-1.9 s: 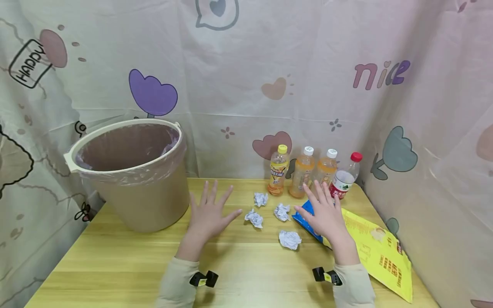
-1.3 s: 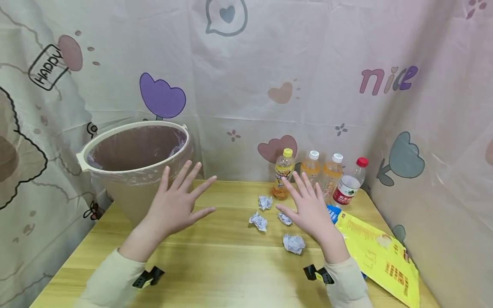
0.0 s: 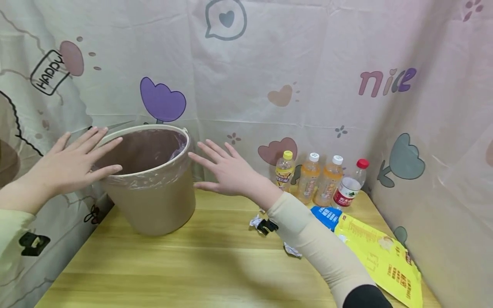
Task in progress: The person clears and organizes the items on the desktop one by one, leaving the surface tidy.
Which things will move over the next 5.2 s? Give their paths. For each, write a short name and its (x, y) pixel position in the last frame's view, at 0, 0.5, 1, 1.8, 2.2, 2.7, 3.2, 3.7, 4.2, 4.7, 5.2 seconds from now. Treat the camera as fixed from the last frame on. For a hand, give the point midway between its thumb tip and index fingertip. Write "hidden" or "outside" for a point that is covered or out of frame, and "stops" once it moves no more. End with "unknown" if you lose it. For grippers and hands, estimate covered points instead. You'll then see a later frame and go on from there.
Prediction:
beige trash bin with plastic liner: (144, 181) (144, 181) (144, 181) (147, 180) (152, 181) (162, 183) (177, 185) (194, 185) (202, 184) (208, 185) (207, 185)
left hand: (111, 152) (92, 140) (85, 139) (94, 141) (100, 142) (112, 144) (132, 143) (151, 144) (163, 142) unknown

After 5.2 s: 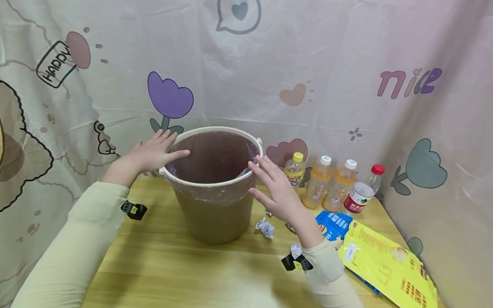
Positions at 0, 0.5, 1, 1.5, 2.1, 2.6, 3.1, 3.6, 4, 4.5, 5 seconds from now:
small crumpled paper ball: (265, 228) (265, 228) (265, 228) (265, 228) (265, 226) (266, 227) (271, 227) (279, 222) (283, 212) (282, 200) (284, 186)
right hand: (245, 177) (261, 184) (263, 202) (262, 218) (261, 228) (263, 234) (269, 233) (276, 227) (279, 218) (280, 205) (283, 193)

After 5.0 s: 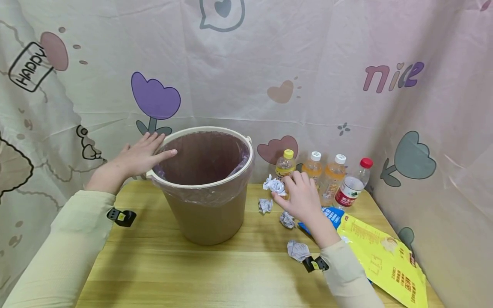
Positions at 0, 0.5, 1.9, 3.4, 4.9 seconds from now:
small crumpled paper ball: (274, 186) (278, 171) (250, 135) (206, 128) hidden
right hand: (275, 191) (278, 175) (252, 137) (206, 129) (214, 139)

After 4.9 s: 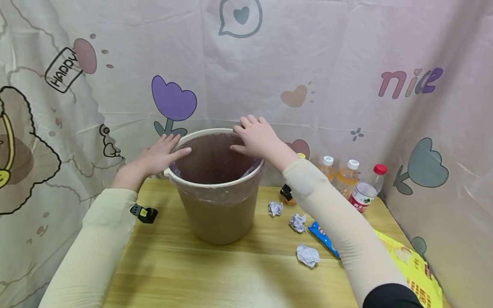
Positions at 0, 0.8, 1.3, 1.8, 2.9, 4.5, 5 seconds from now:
right hand: (229, 140) (255, 138) (275, 152) (291, 179) (309, 230) (305, 259) (304, 259)

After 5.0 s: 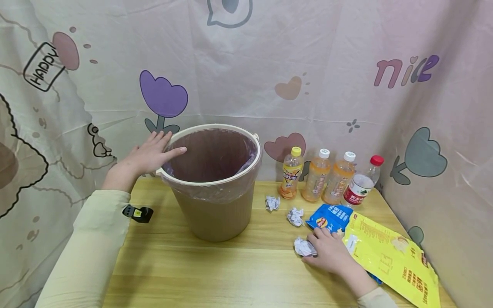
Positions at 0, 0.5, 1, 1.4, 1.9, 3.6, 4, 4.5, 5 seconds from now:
larger crumpled paper ball: (305, 247) (303, 243) (299, 235) (298, 229) (295, 218) (282, 183) (281, 174) (276, 162) (264, 150)
right hand: (301, 253) (298, 246) (295, 240) (295, 233) (292, 222) (279, 187) (278, 177) (273, 164) (260, 152)

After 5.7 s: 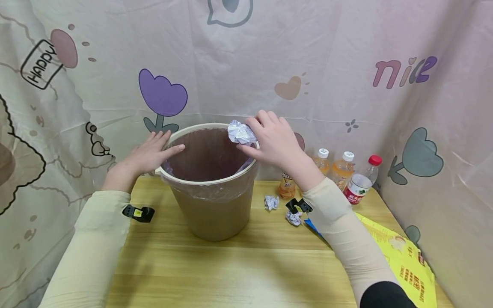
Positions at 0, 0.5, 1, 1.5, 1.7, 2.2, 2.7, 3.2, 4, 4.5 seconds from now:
larger crumpled paper ball: (241, 133) (229, 126) (218, 125) (213, 127) (212, 129) (217, 176) hidden hidden hidden hidden
right hand: (238, 135) (227, 129) (216, 126) (211, 128) (209, 130) (207, 129) (214, 127) (231, 125) (267, 141) (282, 163)

